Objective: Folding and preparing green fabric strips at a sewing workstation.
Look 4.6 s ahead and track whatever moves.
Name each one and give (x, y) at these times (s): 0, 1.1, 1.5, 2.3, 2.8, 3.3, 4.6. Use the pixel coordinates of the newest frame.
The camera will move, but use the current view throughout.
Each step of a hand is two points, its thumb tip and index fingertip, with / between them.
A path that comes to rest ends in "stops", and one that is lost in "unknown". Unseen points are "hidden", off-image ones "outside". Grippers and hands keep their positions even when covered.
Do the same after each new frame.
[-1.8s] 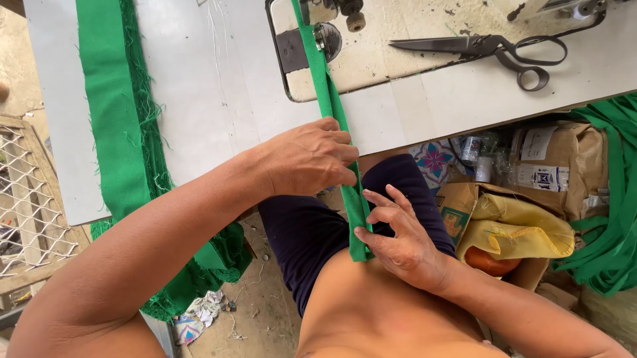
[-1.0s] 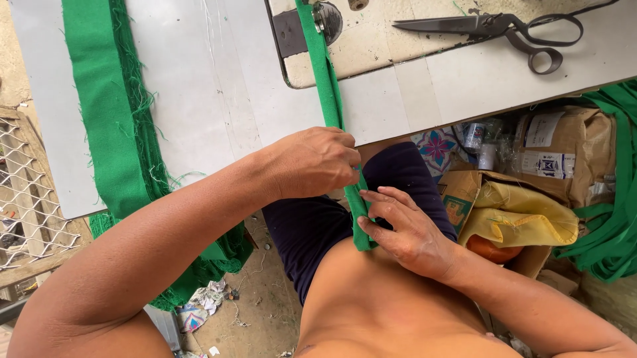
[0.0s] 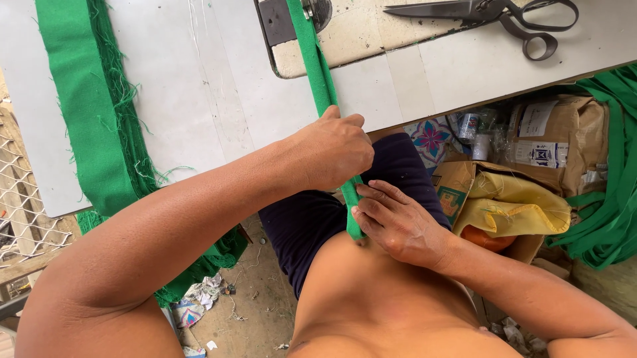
narrow folded green fabric strip: (326, 104) (333, 119) (331, 119) (325, 115) (328, 119) (328, 119) (329, 109)
left hand: (347, 168)/(345, 171) (313, 93)/(308, 105) (316, 88)/(316, 99) (311, 91)/(312, 98) (325, 104)/(324, 102) (322, 91)/(312, 66) (311, 58)/(313, 41)

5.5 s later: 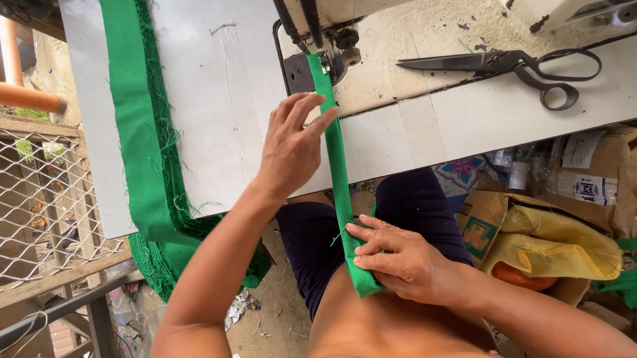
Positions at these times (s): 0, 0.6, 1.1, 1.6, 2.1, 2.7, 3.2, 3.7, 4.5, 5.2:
narrow folded green fabric strip: (337, 164) (340, 166) (339, 167) (340, 170) (333, 168) (336, 168) (334, 153) (336, 160) (339, 158) (330, 153)
left hand: (314, 125)/(334, 113) (334, 126)/(319, 137) (336, 128)/(345, 117) (343, 142)/(333, 109) (333, 106)/(330, 109) (340, 140)/(336, 119) (337, 110)/(327, 92) (339, 142)/(333, 125) (331, 120)/(341, 118) (336, 153)/(329, 122)
right hand: (365, 268)/(356, 263) (374, 254)/(370, 260) (365, 261)/(355, 259) (368, 257)/(355, 257) (362, 265)/(350, 263) (356, 265)/(348, 258) (349, 228)/(343, 228) (349, 232)/(343, 230) (358, 232)/(350, 229) (337, 236)/(332, 231)

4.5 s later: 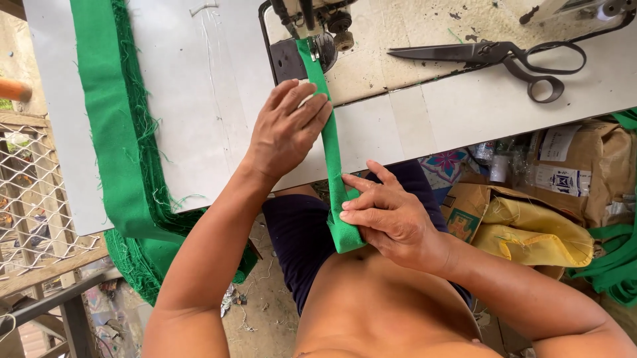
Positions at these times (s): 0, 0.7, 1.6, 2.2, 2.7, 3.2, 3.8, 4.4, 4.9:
narrow folded green fabric strip: (331, 147) (321, 142) (325, 128) (326, 129) (320, 116) (322, 110) (323, 109) (323, 119) (322, 112)
left hand: (323, 107)/(333, 105) (327, 143)/(321, 109) (321, 119)/(315, 98) (330, 142)/(327, 122) (322, 117)/(318, 104) (320, 96)/(312, 84) (323, 114)/(318, 114) (316, 120)/(330, 105) (323, 116)/(329, 105)
right hand: (350, 224)/(343, 220) (329, 228)/(323, 223) (339, 191)/(332, 191) (343, 192)/(332, 190) (337, 160)/(327, 159) (331, 127)/(325, 128) (332, 131)/(323, 126) (333, 131)/(325, 132) (338, 130)/(329, 134)

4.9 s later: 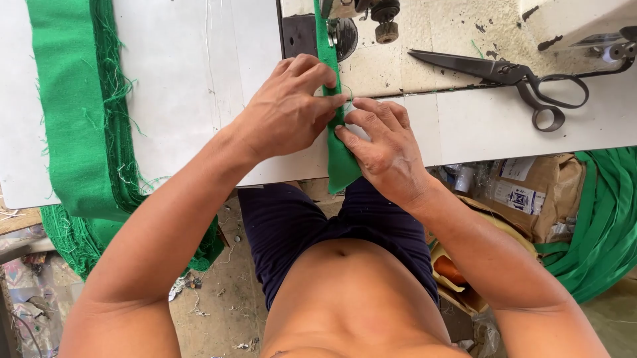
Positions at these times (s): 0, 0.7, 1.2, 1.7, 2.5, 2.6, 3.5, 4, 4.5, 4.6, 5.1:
narrow folded green fabric strip: (335, 104) (333, 102) (332, 88) (334, 62) (327, 13) (314, 13) (333, 122) (334, 153) (336, 155) (337, 157) (337, 166)
left hand: (337, 109)/(343, 98) (330, 113)/(335, 107) (324, 55)/(325, 49) outside outside outside (332, 221)/(336, 225) (348, 249)/(327, 219) (340, 244)/(331, 239) (344, 245)/(329, 239) (340, 250)/(343, 256)
right hand: (351, 127)/(340, 130) (341, 125)/(335, 125) (333, 65)/(327, 62) (332, 75)/(325, 66) (343, 57)/(327, 47) (353, 50)/(333, 35) (319, 262)/(334, 259) (349, 229)/(341, 227) (346, 235)/(348, 238) (350, 237)/(353, 241) (350, 248)/(355, 255)

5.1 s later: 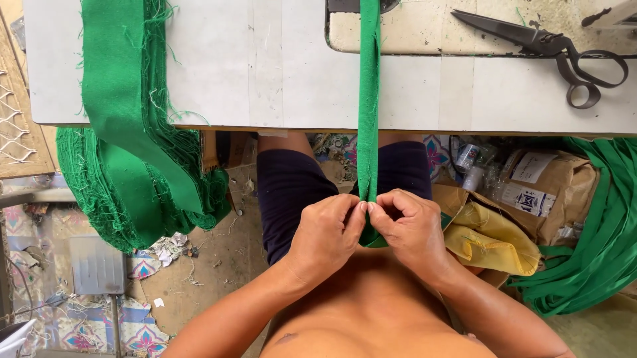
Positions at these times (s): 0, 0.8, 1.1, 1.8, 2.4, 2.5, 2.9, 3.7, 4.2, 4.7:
narrow folded green fabric strip: (368, 119) (365, 120) (369, 119) (369, 119) (372, 120) (374, 121) (374, 119) (370, 118) (371, 127) (369, 135)
left hand: (362, 203)/(363, 210) (358, 213)/(357, 209) (368, 231)/(367, 204) (372, 207)/(362, 218) (359, 102)/(365, 112) (370, 92)/(364, 106) (365, 88)/(362, 103) (362, 106)/(352, 107) (374, 119)/(363, 108) (367, 110)/(366, 110)
right hand: (370, 204)/(374, 211) (364, 205)/(363, 210) (371, 206)/(369, 217) (390, 202)/(389, 192) (365, 206)/(359, 195) (367, 204)/(361, 194) (366, 205)/(360, 195) (369, 205)/(363, 198) (376, 201)/(367, 194) (370, 192)/(358, 190)

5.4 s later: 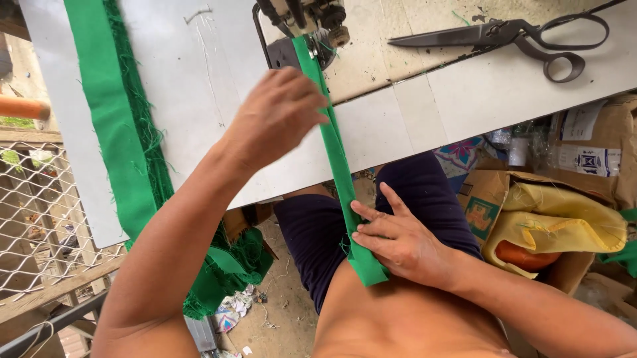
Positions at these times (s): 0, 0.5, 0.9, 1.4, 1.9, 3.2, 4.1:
narrow folded green fabric strip: (336, 157) (330, 153) (335, 158) (338, 158) (337, 162) (326, 134) (324, 115)
left hand: (329, 121)/(323, 109) (319, 107)/(315, 101) (298, 96)/(309, 81) (334, 118)/(322, 98) (344, 144)/(332, 113) (327, 124)/(323, 97) (325, 94)/(315, 76)
right hand: (360, 232)/(351, 230) (361, 242)/(350, 237) (372, 254)/(358, 247) (362, 243)/(356, 237) (359, 252)/(351, 244) (344, 177)/(329, 175) (332, 119)/(321, 112)

